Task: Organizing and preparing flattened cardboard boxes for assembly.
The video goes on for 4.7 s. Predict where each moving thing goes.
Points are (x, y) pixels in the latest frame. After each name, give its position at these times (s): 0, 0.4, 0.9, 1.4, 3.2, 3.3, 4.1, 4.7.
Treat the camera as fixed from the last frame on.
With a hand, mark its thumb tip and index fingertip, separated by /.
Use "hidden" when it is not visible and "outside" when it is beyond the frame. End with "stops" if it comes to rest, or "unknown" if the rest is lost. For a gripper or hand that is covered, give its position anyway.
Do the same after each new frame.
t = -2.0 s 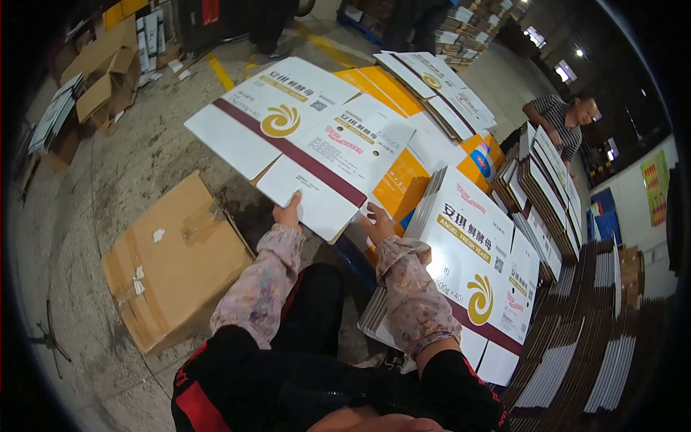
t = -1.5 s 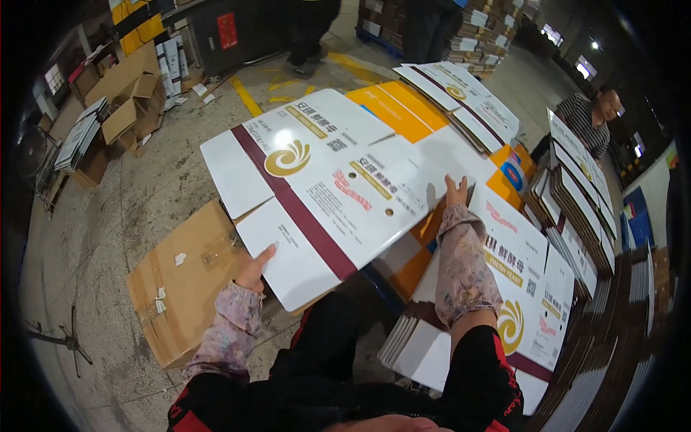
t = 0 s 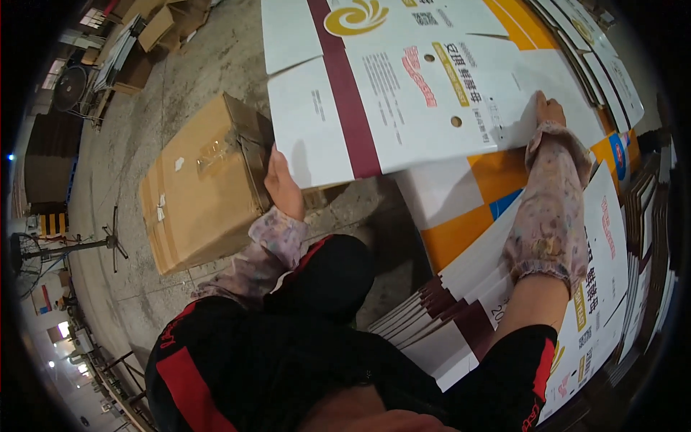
white printed flattened cardboard box: (383, 65) (385, 71) (397, 63) (401, 69) (403, 69) (409, 70) (417, 104) (417, 104)
white printed flattened cardboard box: (578, 302) (578, 302) (578, 302) (578, 302) (578, 302) (578, 302) (550, 326) (547, 347)
left hand: (283, 156)/(285, 142) (266, 149)/(283, 139) (257, 146)/(275, 133) (275, 145)/(282, 136) (332, 187)/(333, 176) (334, 187)/(335, 177) (422, 354)/(439, 312) (397, 326)/(421, 304)
right hand: (537, 92)/(544, 105) (529, 91)/(540, 104) (522, 90)/(534, 105) (521, 93)/(539, 102) (510, 116)/(535, 111) (506, 118)/(531, 111) (524, 420)/(533, 423) outside

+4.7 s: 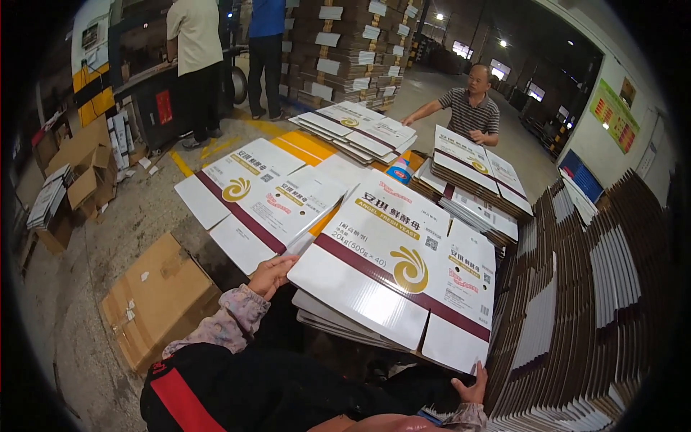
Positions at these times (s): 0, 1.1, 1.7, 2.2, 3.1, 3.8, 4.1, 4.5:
white printed flattened cardboard box: (402, 259) (450, 271) (453, 268) (384, 254) (274, 127) (237, 173) (246, 199) (245, 203)
left hand: (290, 263)/(298, 259) (303, 214)/(302, 156) (275, 198)/(297, 154) (278, 260)/(282, 253) (265, 233)/(265, 228) (216, 216)/(218, 221) (226, 236)/(209, 243) (216, 237)/(201, 240)
right hand: (454, 382)/(480, 364) (556, 336)/(551, 346) (560, 338)/(554, 346) (467, 364)/(472, 362) (336, 187)/(344, 160) (291, 234)/(300, 228) (286, 248)/(297, 242) (273, 250)/(287, 242)

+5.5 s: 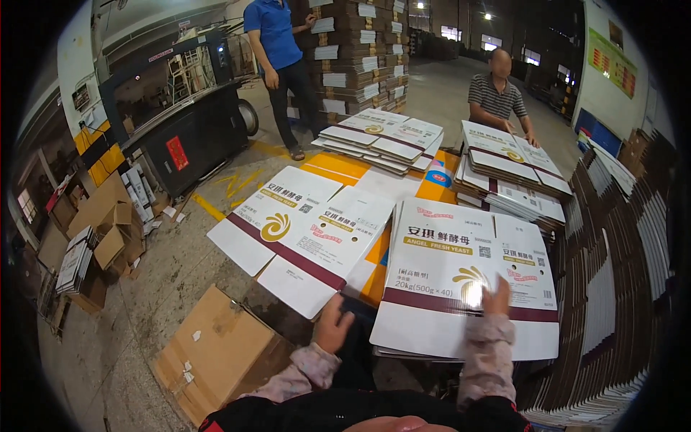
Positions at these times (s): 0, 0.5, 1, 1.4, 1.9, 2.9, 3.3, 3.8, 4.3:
white printed flattened cardboard box: (466, 275) (477, 281) (474, 276) (479, 274) (484, 268) (522, 276) (539, 276) (478, 270) (412, 191)
left hand: (350, 317)/(337, 298) (388, 324)/(384, 312) (385, 308)/(379, 297) (390, 297)/(377, 282) (384, 266)/(381, 252) (431, 267)/(414, 198) (373, 250)/(407, 212) (363, 346)/(360, 309) (373, 321)/(363, 300)
right hand: (483, 290)/(498, 276) (550, 334)/(557, 339) (548, 341)/(554, 347) (545, 353)/(555, 355) (536, 372)/(559, 350) (591, 339)/(589, 339) (619, 333)/(610, 318) (591, 332)/(598, 320) (476, 138)/(460, 103)

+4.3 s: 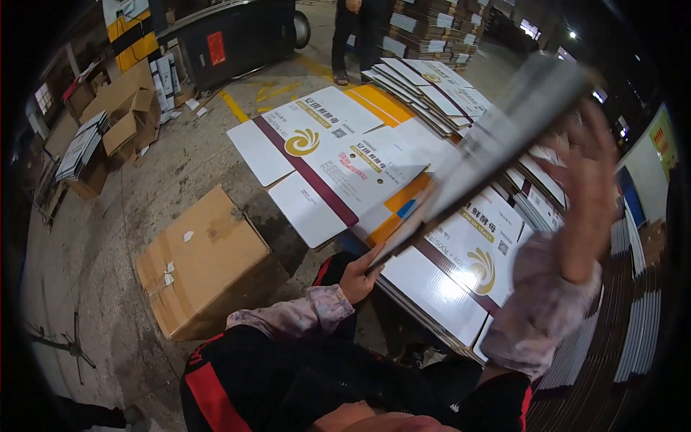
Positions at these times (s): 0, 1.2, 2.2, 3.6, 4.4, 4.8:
white printed flattened cardboard box: (480, 162) (318, 139) (337, 153) (367, 161) stops
white printed flattened cardboard box: (470, 265) (470, 265) (470, 265) (517, 270) (554, 296) (554, 296)
left hand: (382, 271)/(381, 247) (297, 186)/(289, 182) (286, 200)/(276, 194) (406, 201)/(404, 169) (467, 294)/(490, 197) (439, 237)/(458, 182)
right hand: (583, 154)/(578, 113) (354, 221)/(356, 216) (345, 221)/(346, 226) (506, 390)/(529, 374) (581, 381)/(572, 369) (574, 396)/(570, 376)

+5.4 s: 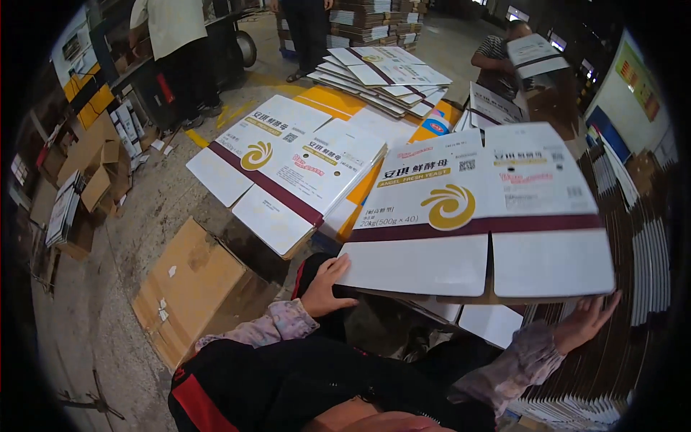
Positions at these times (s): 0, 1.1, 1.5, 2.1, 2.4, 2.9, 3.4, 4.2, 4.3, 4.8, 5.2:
white printed flattened cardboard box: (475, 211) (273, 135) (256, 131) (283, 165) (280, 166) (336, 177) stops
white printed flattened cardboard box: (486, 321) (486, 321) (486, 321) (486, 321) (486, 321) (486, 321) (484, 269) (503, 249) (494, 247) (531, 257) (464, 245)
left hand: (355, 302)/(348, 261) (251, 202)/(252, 196) (223, 188)/(224, 184) (248, 211)/(235, 214) (240, 212)/(228, 217) (327, 256)/(325, 234) (342, 241)/(341, 230) (369, 222)/(347, 160) (369, 222)/(341, 159) (381, 280)/(382, 208) (310, 243)/(316, 225)
right hand: (600, 298)/(614, 292) (308, 250)/(314, 241) (296, 218)/(313, 198) (307, 231)/(338, 217) (300, 230)/(330, 218) (443, 269)/(459, 255) (500, 328)/(518, 330) (514, 347)/(530, 343) (535, 337)/(546, 335) (576, 318)/(574, 313) (561, 342)/(565, 335)

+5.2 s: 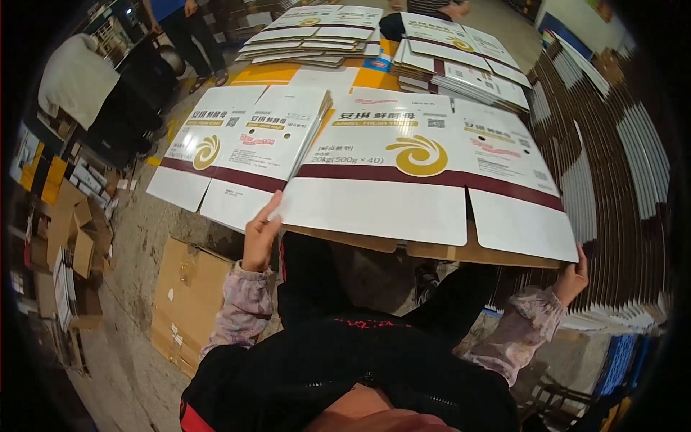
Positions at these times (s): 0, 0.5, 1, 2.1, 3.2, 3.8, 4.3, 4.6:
white printed flattened cardboard box: (426, 167) (408, 87) (254, 99) (233, 150) (228, 150) (235, 145) stops
white printed flattened cardboard box: (419, 169) (419, 169) (419, 169) (419, 169) (419, 169) (419, 169) (428, 176) (444, 176)
left hand: (274, 215)/(278, 196) (330, 254)/(310, 222) (263, 197)/(261, 192) (223, 211)/(206, 215) (220, 211)/(205, 215) (268, 216)/(249, 201) (323, 211)/(322, 199) (301, 193)/(309, 182)
right hand: (573, 252)/(575, 244) (429, 56)/(434, 17) (313, 225)/(325, 204) (277, 215)/(289, 179) (279, 197)/(302, 168) (389, 187)/(400, 164) (500, 240)/(523, 237) (506, 253)/(529, 246)

